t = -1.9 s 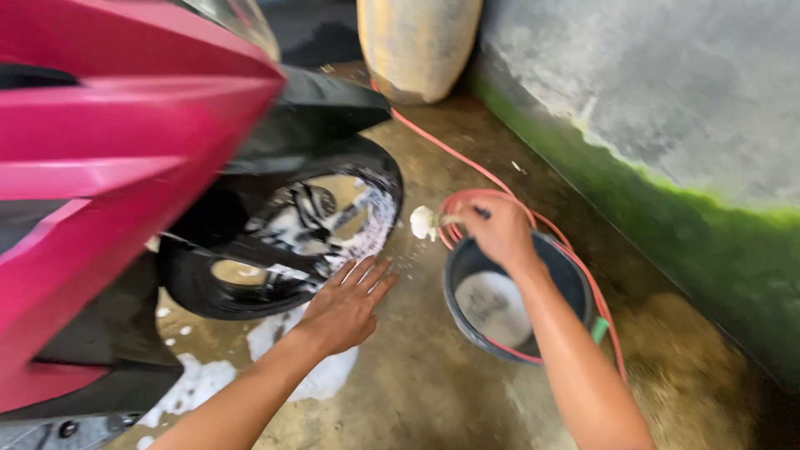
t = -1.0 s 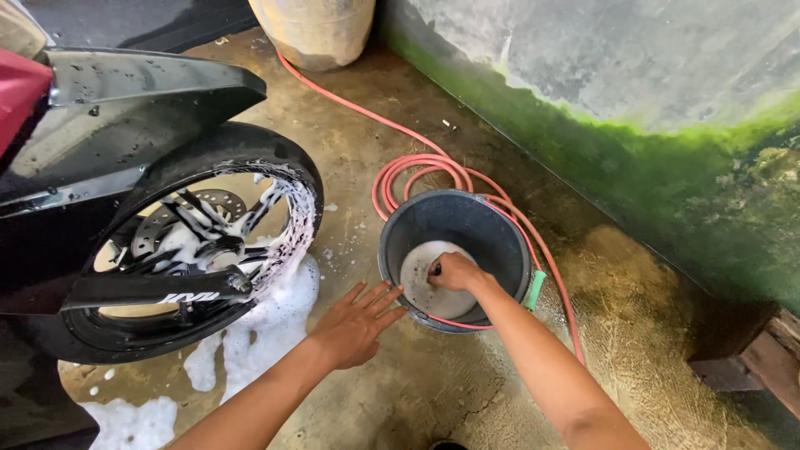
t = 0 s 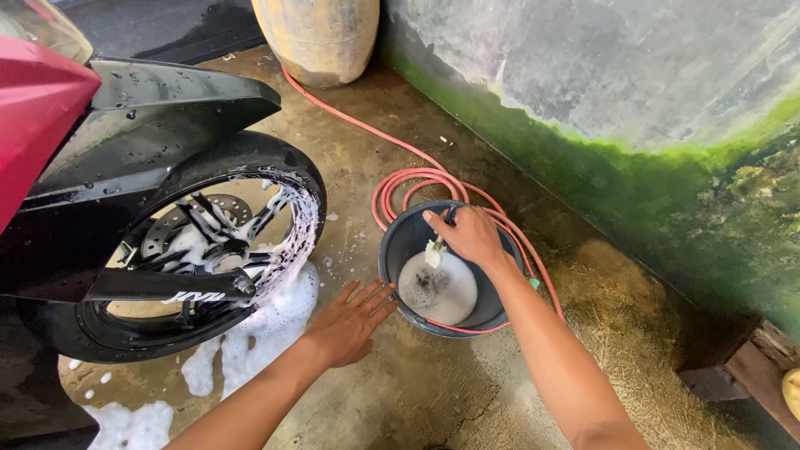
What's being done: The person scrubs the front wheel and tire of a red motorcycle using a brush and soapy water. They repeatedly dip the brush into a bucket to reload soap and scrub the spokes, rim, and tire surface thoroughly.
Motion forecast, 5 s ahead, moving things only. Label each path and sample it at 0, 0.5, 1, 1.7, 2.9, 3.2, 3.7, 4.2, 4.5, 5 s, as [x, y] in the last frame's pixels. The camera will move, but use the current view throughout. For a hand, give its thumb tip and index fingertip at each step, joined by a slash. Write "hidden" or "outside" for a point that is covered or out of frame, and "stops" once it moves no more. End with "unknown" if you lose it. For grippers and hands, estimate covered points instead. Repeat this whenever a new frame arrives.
small scrub brush with dark handle and pale bristles: [439, 241] [441, 242] [440, 214] [316, 215] [324, 204] [313, 210] [318, 207] [323, 207] [314, 208] [316, 207]
left hand: [364, 344]/[391, 303] [363, 343]/[389, 304] [362, 346]/[388, 303] [269, 356]/[280, 303] [255, 371]/[262, 315] [253, 361]/[259, 315] [216, 350]/[228, 299] [221, 348]/[238, 302] [222, 344]/[235, 302] [225, 343]/[233, 302]
right hand: [429, 209]/[453, 242] [427, 215]/[456, 246] [437, 205]/[442, 215] [332, 232]/[316, 227] [341, 225]/[329, 214] [330, 223]/[314, 223] [338, 225]/[326, 224] [337, 224]/[329, 228] [334, 226]/[321, 229] [334, 225]/[319, 226]

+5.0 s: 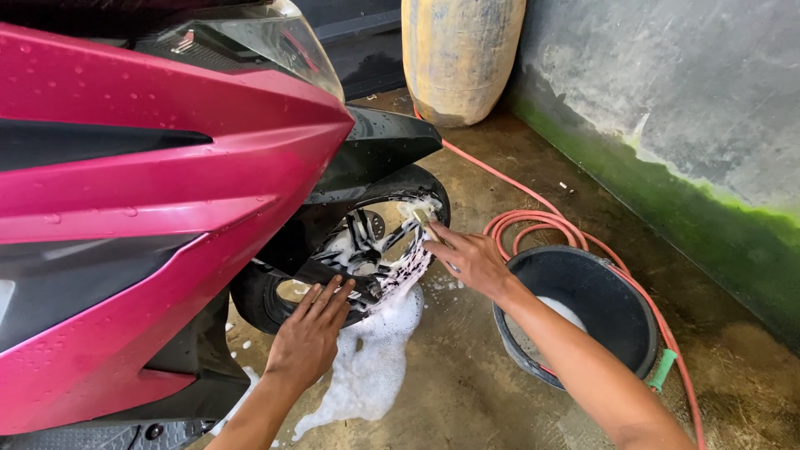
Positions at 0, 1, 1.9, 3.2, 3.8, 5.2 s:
small scrub brush with dark handle and pale bristles: [426, 226] [434, 228] [438, 235] [429, 253] [408, 273] [391, 301]
left hand: [334, 331]/[346, 298] [333, 332]/[345, 299] [334, 331]/[344, 297] [334, 331]/[344, 297] [328, 334]/[344, 299] [305, 313]/[317, 288]
right hand: [439, 244]/[427, 243] [442, 245]/[436, 246] [447, 253]/[439, 250] [440, 275]/[427, 268] [413, 290]/[405, 288] [392, 308]/[386, 301]

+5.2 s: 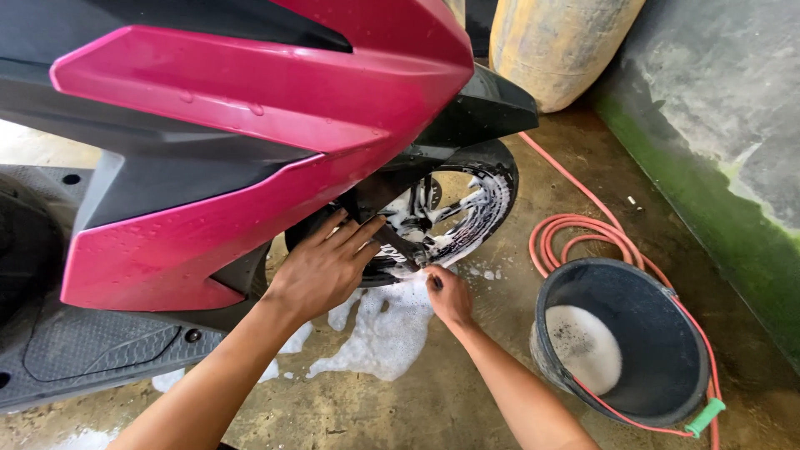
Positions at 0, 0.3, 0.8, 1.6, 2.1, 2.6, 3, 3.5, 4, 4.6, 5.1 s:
small scrub brush with dark handle and pale bristles: [429, 274] [420, 273] [423, 276] [410, 273] [415, 275] [417, 277] [410, 278] [412, 277] [412, 277] [422, 271] [420, 274]
right hand: [428, 280]/[423, 273] [426, 282]/[418, 276] [424, 284]/[416, 278] [412, 276]/[416, 275] [419, 275]/[414, 273] stops

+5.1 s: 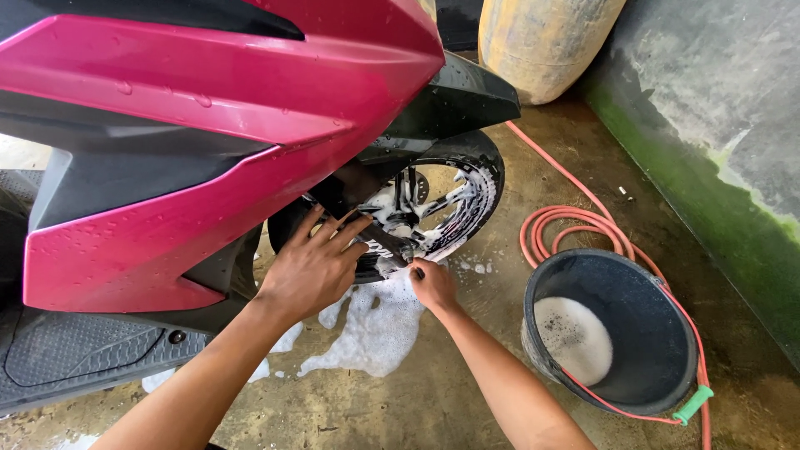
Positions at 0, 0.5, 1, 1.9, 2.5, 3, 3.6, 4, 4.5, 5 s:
small scrub brush with dark handle and pale bristles: [415, 270] [409, 273] [417, 270] [422, 263] [407, 269] [404, 270] [412, 267] [400, 272] [391, 272] [401, 271]
right hand: [413, 273]/[408, 270] [415, 274]/[407, 272] [417, 277]/[407, 270] [423, 268]/[414, 265] [413, 276]/[406, 272] [409, 277]/[403, 272] [415, 273]/[408, 268] [407, 280]/[398, 273] [393, 277]/[386, 273] [403, 276]/[397, 270]

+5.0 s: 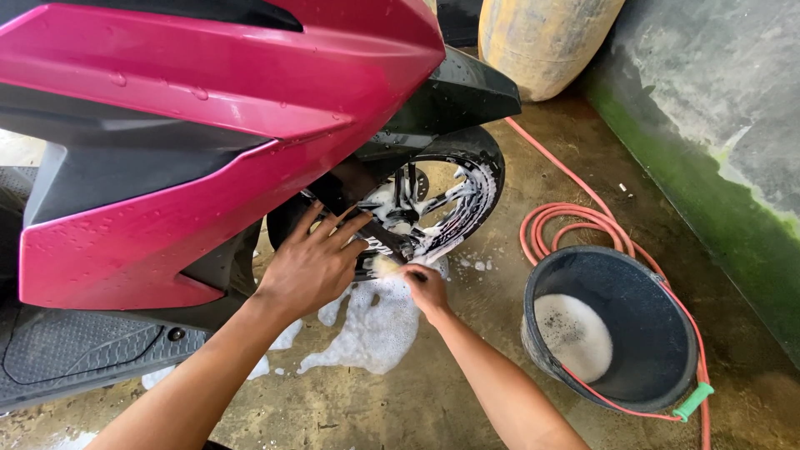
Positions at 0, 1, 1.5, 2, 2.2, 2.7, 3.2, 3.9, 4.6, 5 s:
small scrub brush with dark handle and pale bristles: [401, 271] [427, 262] [424, 263] [424, 265] [425, 260] [419, 263] [414, 266] [417, 263] [419, 266] [420, 260]
right hand: [403, 276]/[397, 271] [430, 272]/[421, 265] [423, 268]/[416, 265] [422, 270]/[412, 262] [421, 265]/[414, 258] [415, 268]/[409, 264] [405, 269]/[401, 267] [414, 267]/[411, 262] [419, 271]/[410, 266] [421, 267]/[412, 261]

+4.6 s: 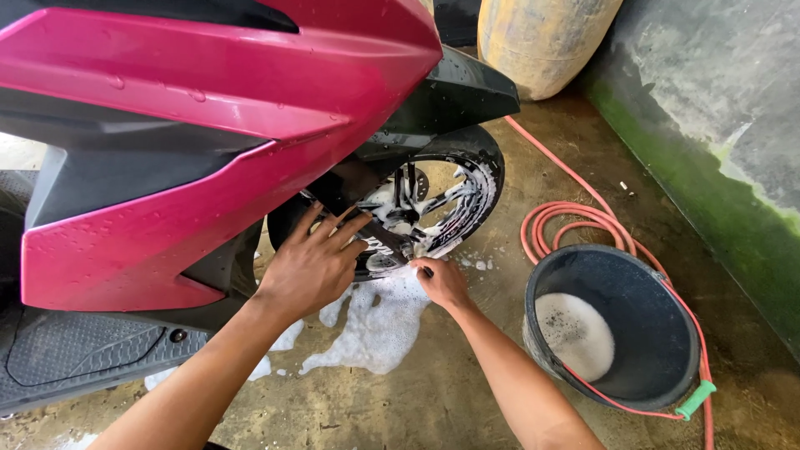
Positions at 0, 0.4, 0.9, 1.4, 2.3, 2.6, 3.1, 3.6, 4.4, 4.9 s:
small scrub brush with dark handle and pale bristles: [420, 267] [421, 261] [420, 263] [416, 268] [420, 264] [418, 269] [415, 271] [416, 272] [408, 270] [402, 269]

